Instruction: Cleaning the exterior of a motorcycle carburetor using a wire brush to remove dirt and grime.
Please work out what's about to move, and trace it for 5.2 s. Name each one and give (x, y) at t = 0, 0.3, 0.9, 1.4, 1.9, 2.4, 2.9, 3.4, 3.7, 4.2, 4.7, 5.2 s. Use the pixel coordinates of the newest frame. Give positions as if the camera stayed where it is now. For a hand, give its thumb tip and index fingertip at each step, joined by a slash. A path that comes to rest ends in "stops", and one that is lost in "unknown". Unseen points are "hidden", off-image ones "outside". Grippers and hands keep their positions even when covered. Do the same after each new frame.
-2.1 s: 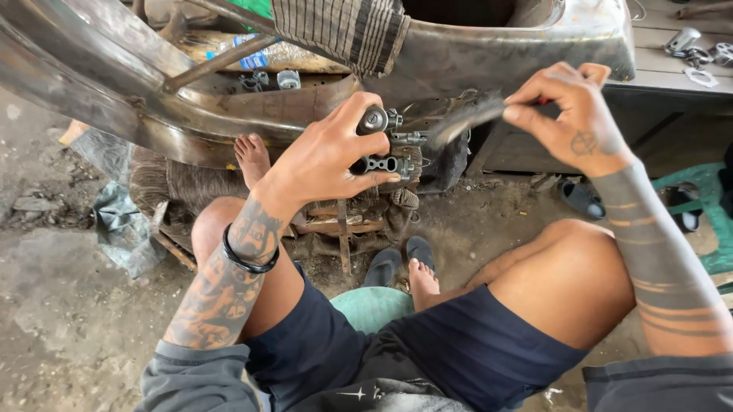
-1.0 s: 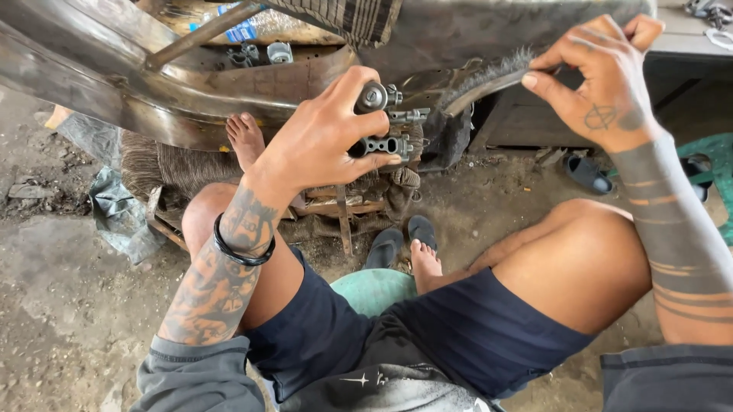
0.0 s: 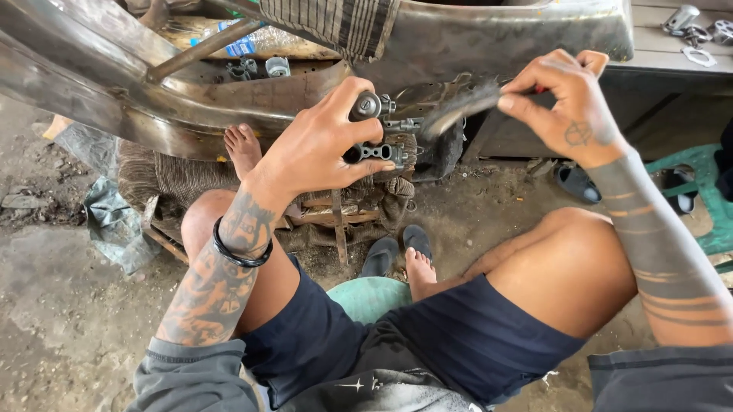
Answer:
metal carburetor: (381, 130) (380, 134) (382, 138) (381, 137) (373, 138) (369, 136) (373, 139) stops
wire brush with red handle: (487, 101) (484, 103) (488, 97) (488, 89) (471, 110) (482, 94) (469, 108) (472, 104) (476, 100) (469, 99) (468, 111) (459, 110)
left hand: (388, 163)/(369, 140) (386, 166)/(367, 143) (387, 169)/(370, 147) (387, 167)/(368, 144) (377, 170)/(359, 148) (375, 168)/(352, 148) (375, 171)/(356, 150) (371, 171)/(353, 148) (373, 171)/(354, 151) stops
right hand: (497, 101)/(505, 98) (497, 104)/(505, 101) (499, 100)/(507, 97) (499, 90)/(510, 89) (482, 113)/(489, 105) (489, 94)/(504, 90) (475, 107)/(491, 99) (481, 104)/(495, 96) (483, 100)/(498, 89) (475, 99)/(493, 85) (473, 112)/(491, 101) (464, 109)/(482, 97)

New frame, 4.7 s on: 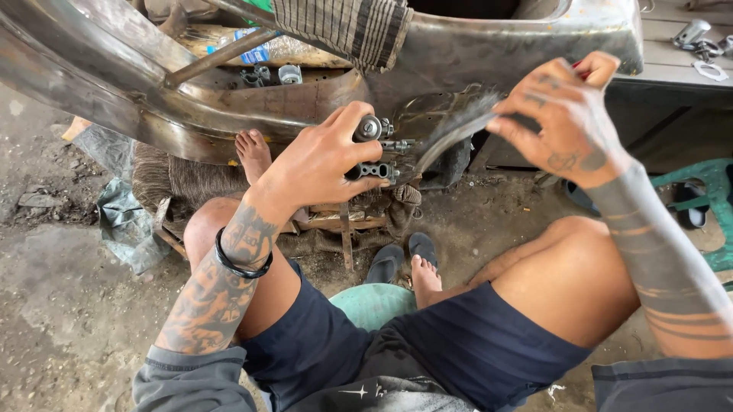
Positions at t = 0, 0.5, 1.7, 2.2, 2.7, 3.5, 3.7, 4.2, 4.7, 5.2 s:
wire brush with red handle: (478, 121) (468, 120) (470, 130) (493, 104) (461, 132) (487, 103) (466, 132) (489, 107) (465, 131) (495, 98)
right hand: (483, 122)/(501, 112) (474, 119)/(491, 108) (477, 128)/(491, 119) (500, 101)/(518, 96) (469, 129)/(482, 120) (494, 102)/(510, 93) (477, 130)/(487, 118) (497, 104)/(515, 103) (474, 131)/(487, 124) (506, 98)/(519, 98)

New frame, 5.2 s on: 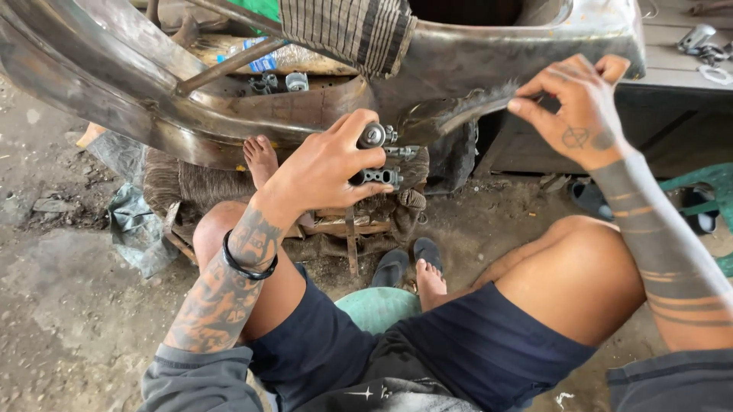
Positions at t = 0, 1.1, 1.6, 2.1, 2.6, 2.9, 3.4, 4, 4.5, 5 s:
wire brush with red handle: (497, 103) (482, 112) (460, 125) (490, 100) (470, 124) (465, 135) (489, 105) (481, 108) (465, 135) (479, 104)
right hand: (507, 102)/(521, 102) (489, 114)/(502, 107) (470, 125)/(480, 117) (499, 100)/(510, 96) (480, 125)/(491, 118) (475, 131)/(487, 128) (500, 105)/(514, 100) (494, 106)/(505, 106) (476, 132)/(486, 129) (487, 105)/(502, 97)

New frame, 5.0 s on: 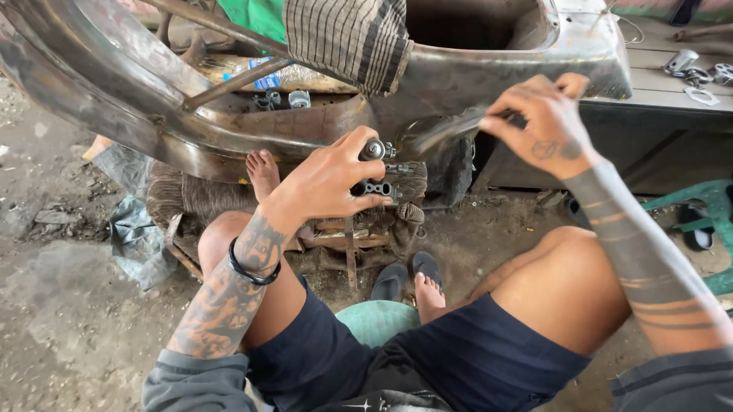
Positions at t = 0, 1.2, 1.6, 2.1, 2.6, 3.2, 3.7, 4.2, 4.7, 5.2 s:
wire brush with red handle: (471, 121) (461, 141) (452, 146) (483, 119) (455, 145) (455, 152) (616, 74) (569, 89) (531, 117) (453, 155)
right hand: (478, 123)/(491, 116) (471, 139)/(481, 131) (460, 144)/(470, 138) (496, 119)/(507, 111) (463, 146)/(471, 137) (468, 143)/(475, 139) (634, 56)/(641, 70) (571, 107)/(585, 97) (534, 125)/(551, 124) (464, 150)/(471, 149)

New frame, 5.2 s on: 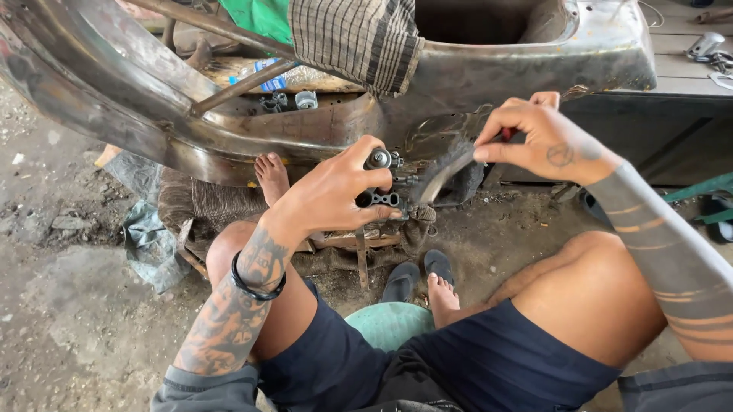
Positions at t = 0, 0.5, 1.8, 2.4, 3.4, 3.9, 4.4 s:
metal carburetor: (388, 183) (391, 182) (393, 186) (391, 181) (289, 195) (320, 169) (317, 176)
wire brush with red handle: (465, 157) (492, 130) (487, 131) (494, 123) (352, 159) (365, 157) (362, 146)
left hand: (398, 215)/(380, 190) (396, 212)/(382, 190) (398, 213)/(385, 190) (397, 213)/(380, 191) (247, 177)/(274, 158) (286, 151)/(311, 153) (284, 161)/(309, 160)
right hand: (477, 151)/(485, 150) (497, 140)/(506, 137) (493, 140)/(503, 137) (498, 130)/(507, 132) (364, 148)/(365, 137) (370, 153)/(380, 142) (363, 148)/(380, 141)

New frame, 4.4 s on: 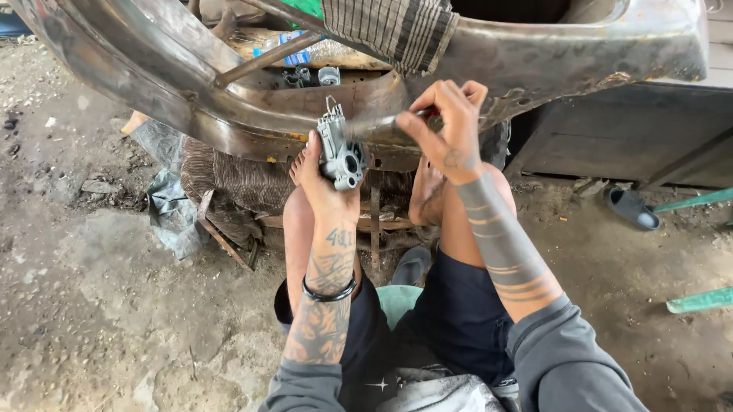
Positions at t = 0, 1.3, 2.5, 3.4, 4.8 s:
wire brush with red handle: (387, 120) (383, 127) (380, 132) (382, 137) (383, 143)
left hand: (309, 131)/(333, 133) (317, 125)/(335, 129) (312, 125)/(334, 135) (321, 125)/(337, 132) (326, 120)/(341, 127)
right hand: (388, 122)/(406, 116) (384, 132)/(403, 121) (385, 136)/(403, 130) (386, 134)/(405, 125) (384, 140)/(404, 130)

